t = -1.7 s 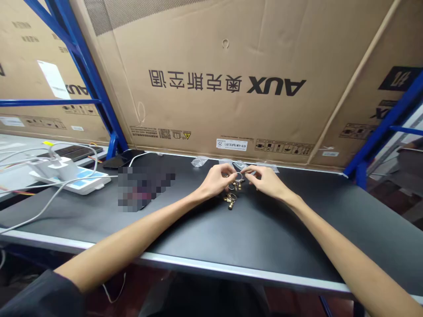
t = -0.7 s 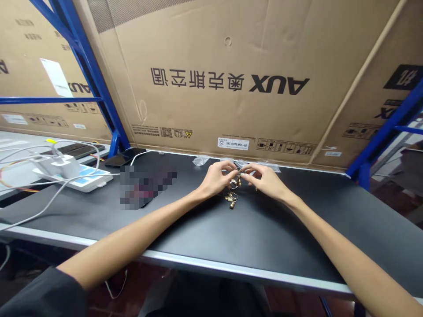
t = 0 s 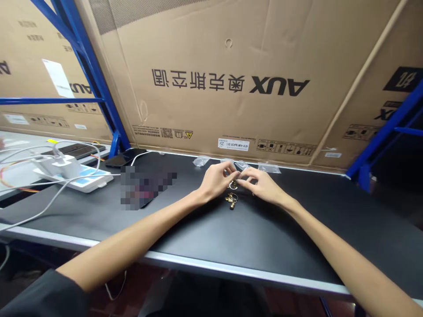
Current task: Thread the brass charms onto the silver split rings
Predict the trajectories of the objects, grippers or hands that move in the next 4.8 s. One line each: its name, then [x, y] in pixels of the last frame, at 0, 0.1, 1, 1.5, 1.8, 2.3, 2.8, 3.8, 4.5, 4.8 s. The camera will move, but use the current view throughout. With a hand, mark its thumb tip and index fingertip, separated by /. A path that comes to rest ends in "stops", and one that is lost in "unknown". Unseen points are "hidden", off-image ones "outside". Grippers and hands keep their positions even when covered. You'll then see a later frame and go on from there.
silver split ring: [233, 185] [233, 185] [234, 185] [234, 185] [232, 185] [233, 186] [234, 186] [242, 181] [242, 188] [242, 188]
left hand: [240, 174]/[235, 177] [241, 174]/[236, 177] [241, 168]/[239, 176] [240, 170]/[238, 176] [241, 172]/[239, 178] [237, 178]/[238, 180] [238, 174]/[240, 179] [241, 179]/[250, 173] [241, 186]/[237, 184] [237, 182]/[236, 184]
right hand: [239, 181]/[238, 183] [241, 178]/[240, 182] [241, 177]/[237, 177] [242, 177]/[239, 177] [243, 177]/[240, 177] [240, 178]/[244, 187] [239, 183]/[240, 188] [250, 176]/[257, 184] [251, 180]/[256, 186] [248, 178]/[249, 184]

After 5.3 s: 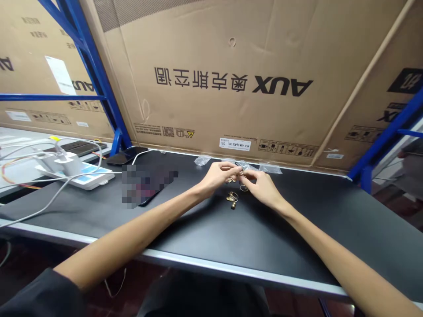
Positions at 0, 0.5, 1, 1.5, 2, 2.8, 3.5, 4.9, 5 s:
silver split ring: [239, 173] [240, 173] [241, 173] [241, 175] [244, 180] [240, 181] [244, 179] [239, 189] [238, 189]
left hand: [244, 168]/[241, 174] [244, 169]/[241, 177] [244, 170]/[245, 174] [240, 175]/[241, 177] [241, 178]/[239, 182] [240, 172]/[241, 175] [230, 177]/[246, 179] [228, 196]/[228, 199] [227, 194]/[229, 198]
right hand: [240, 177]/[236, 181] [244, 176]/[240, 179] [245, 175]/[241, 183] [241, 178]/[245, 189] [246, 180]/[246, 186] [238, 183]/[242, 189] [245, 180]/[249, 187] [244, 186]/[249, 194] [241, 190]/[246, 197]

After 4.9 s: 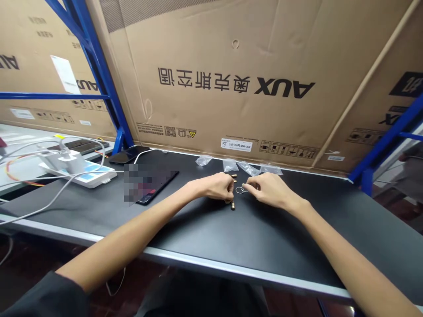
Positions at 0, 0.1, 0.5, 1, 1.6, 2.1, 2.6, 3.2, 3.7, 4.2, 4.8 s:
brass charm cluster with split ring: [232, 203] [232, 203] [229, 201] [236, 179] [236, 176] [236, 177] [236, 178] [238, 178] [238, 177] [247, 181] [246, 184]
left hand: [229, 196]/[229, 199] [228, 194]/[230, 198] [226, 200]/[227, 197] [243, 172]/[239, 176] [244, 169]/[242, 175] [246, 168]/[244, 174] [244, 169]/[245, 174] [246, 171]/[244, 176] [244, 171]/[243, 177] [241, 178]/[242, 179] [244, 173]/[244, 179]
right hand: [245, 187]/[250, 195] [242, 190]/[247, 197] [241, 190]/[246, 199] [247, 174]/[245, 176] [243, 175]/[238, 178] [244, 175]/[242, 178] [243, 175]/[241, 179] [246, 177]/[245, 185] [246, 176]/[244, 184] [245, 177]/[248, 187] [243, 182]/[245, 188]

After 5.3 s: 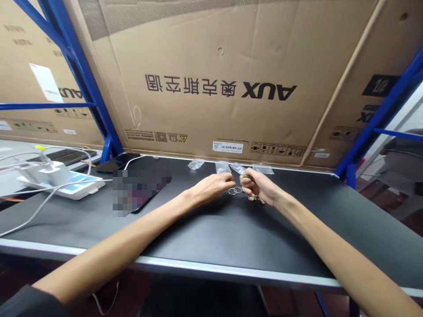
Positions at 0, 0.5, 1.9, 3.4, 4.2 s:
brass charm cluster with split ring: [249, 187] [237, 199] [240, 205] stops
left hand: [234, 192]/[235, 187] [228, 183]/[232, 185] [228, 167]/[229, 169] [237, 174]/[235, 179] [233, 172]/[232, 173]
right hand: [241, 170]/[250, 183] [243, 197]/[255, 204] [234, 179]/[233, 171] [233, 178]/[228, 177] [233, 179]/[230, 184]

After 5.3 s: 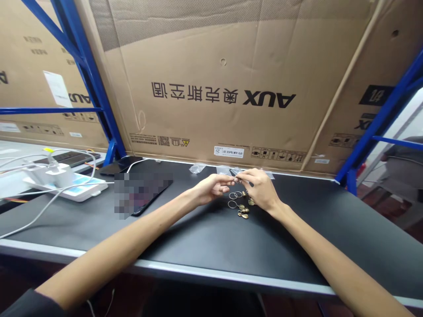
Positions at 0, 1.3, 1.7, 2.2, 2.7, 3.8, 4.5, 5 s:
silver split ring: [235, 179] [234, 179] [234, 179] [232, 181] [233, 180] [226, 194] [226, 194] [224, 191]
left hand: [234, 176]/[236, 181] [232, 181]/[233, 181] [233, 178]/[233, 181] [231, 177]/[235, 178] [230, 180]/[236, 185] [218, 179]/[216, 174] [226, 189]/[225, 183] [227, 192]/[227, 185]
right hand: [240, 180]/[233, 179] [237, 180]/[236, 190] [233, 184]/[233, 190] [228, 186]/[231, 194] [243, 182]/[244, 191] [264, 184]/[266, 180] [263, 188]/[264, 183] unknown

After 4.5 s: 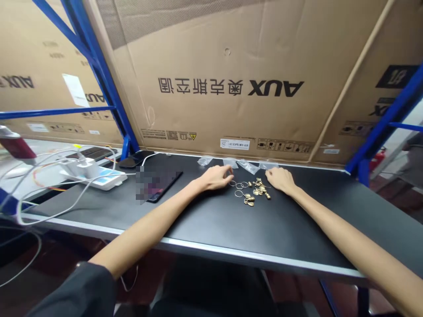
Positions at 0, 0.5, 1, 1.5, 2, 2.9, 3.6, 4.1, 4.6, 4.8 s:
silver split ring: [232, 184] [230, 180] [238, 172] [239, 173] [245, 173] [245, 174] [238, 168] [239, 170] stops
brass charm: [258, 183] [258, 183] [255, 185] [249, 180] [252, 180] stops
left hand: [231, 178]/[231, 173] [232, 181]/[233, 175] [239, 175]/[238, 170] [242, 173]/[239, 172] [247, 176]/[246, 179] [247, 176]/[245, 180] [241, 172]/[240, 171] [242, 175]/[241, 173] stops

